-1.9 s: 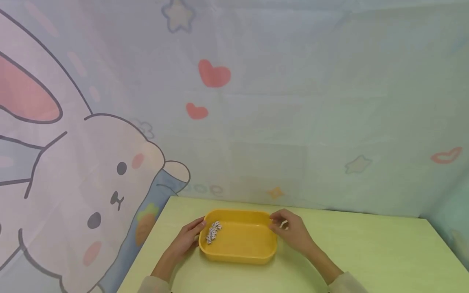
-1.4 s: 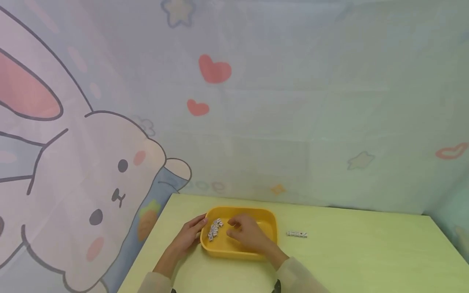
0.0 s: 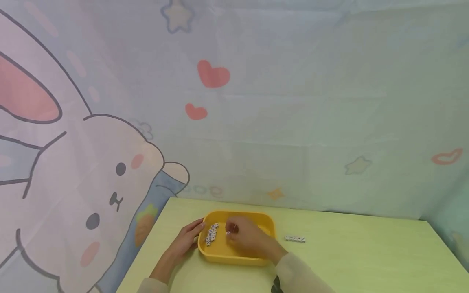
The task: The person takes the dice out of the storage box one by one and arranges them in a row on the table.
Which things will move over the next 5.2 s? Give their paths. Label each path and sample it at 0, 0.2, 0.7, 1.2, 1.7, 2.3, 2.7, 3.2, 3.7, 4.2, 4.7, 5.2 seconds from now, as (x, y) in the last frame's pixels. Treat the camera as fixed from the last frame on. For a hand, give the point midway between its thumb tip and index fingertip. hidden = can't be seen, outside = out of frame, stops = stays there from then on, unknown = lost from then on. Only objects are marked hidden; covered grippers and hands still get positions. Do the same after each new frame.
small white die: (228, 233) (245, 225) (300, 228) (308, 237) stops
right hand: (227, 229) (242, 221) (293, 224) (301, 233) (299, 232) (291, 226) (254, 219) (220, 227) (213, 232) (214, 234) stops

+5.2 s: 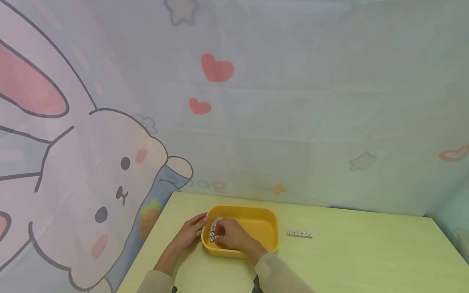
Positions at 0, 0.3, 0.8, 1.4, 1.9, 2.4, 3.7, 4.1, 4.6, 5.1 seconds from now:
small white die: (217, 237) (223, 232) (269, 216) (314, 230) (312, 235) stops
small white die: hidden hidden hidden hidden hidden hidden hidden (210, 241) (222, 234) (278, 217)
right hand: (216, 232) (222, 226) (265, 214) (306, 227) (305, 230) (301, 227) (210, 233) (210, 235) (223, 228) (273, 212)

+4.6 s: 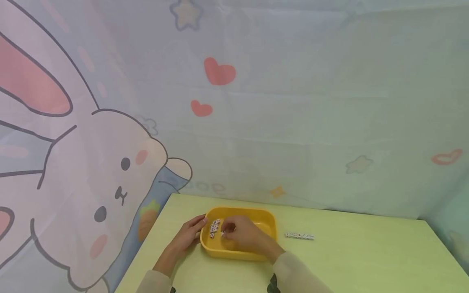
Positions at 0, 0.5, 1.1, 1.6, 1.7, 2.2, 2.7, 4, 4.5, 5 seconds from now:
small white die: (223, 234) (277, 217) (316, 233) stops
small white die: hidden hidden hidden hidden hidden hidden hidden (213, 237) (245, 222) (302, 223)
right hand: (223, 229) (272, 213) (309, 227) (306, 231) (305, 231) (300, 225) (245, 219) (212, 231) (242, 218) (296, 218)

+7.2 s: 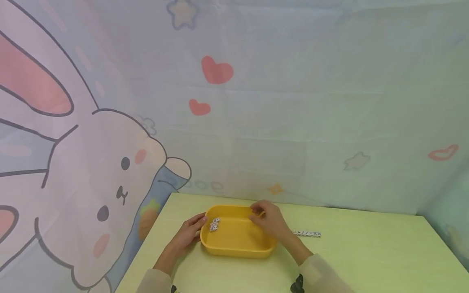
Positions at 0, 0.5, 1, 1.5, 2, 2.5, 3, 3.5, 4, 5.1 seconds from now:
small white die: hidden hidden hidden hidden (219, 234) (221, 228) (264, 213) (302, 219) (323, 232) (323, 236)
right hand: (248, 209) (221, 217) (217, 225) (216, 227) (218, 230) (220, 224) (259, 210) (295, 215) (315, 227) (311, 231)

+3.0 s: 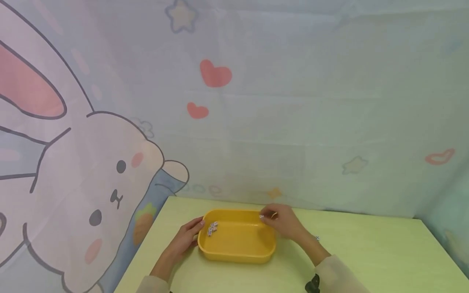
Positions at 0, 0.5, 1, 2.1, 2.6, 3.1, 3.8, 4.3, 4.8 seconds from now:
small white die: (262, 216) (301, 223) (322, 235) stops
right hand: (257, 213) (294, 219) (313, 230) (310, 234) (298, 222) (261, 221) (223, 221) (217, 225) (221, 230)

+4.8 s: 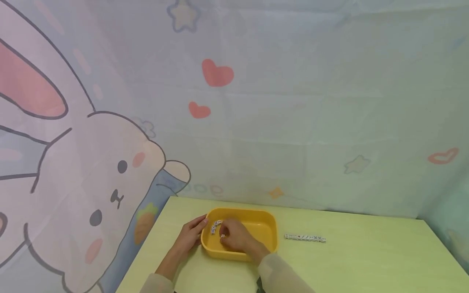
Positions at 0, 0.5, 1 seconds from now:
small white die: (223, 236) (220, 234) (238, 228)
right hand: (221, 232) (218, 231) (234, 226)

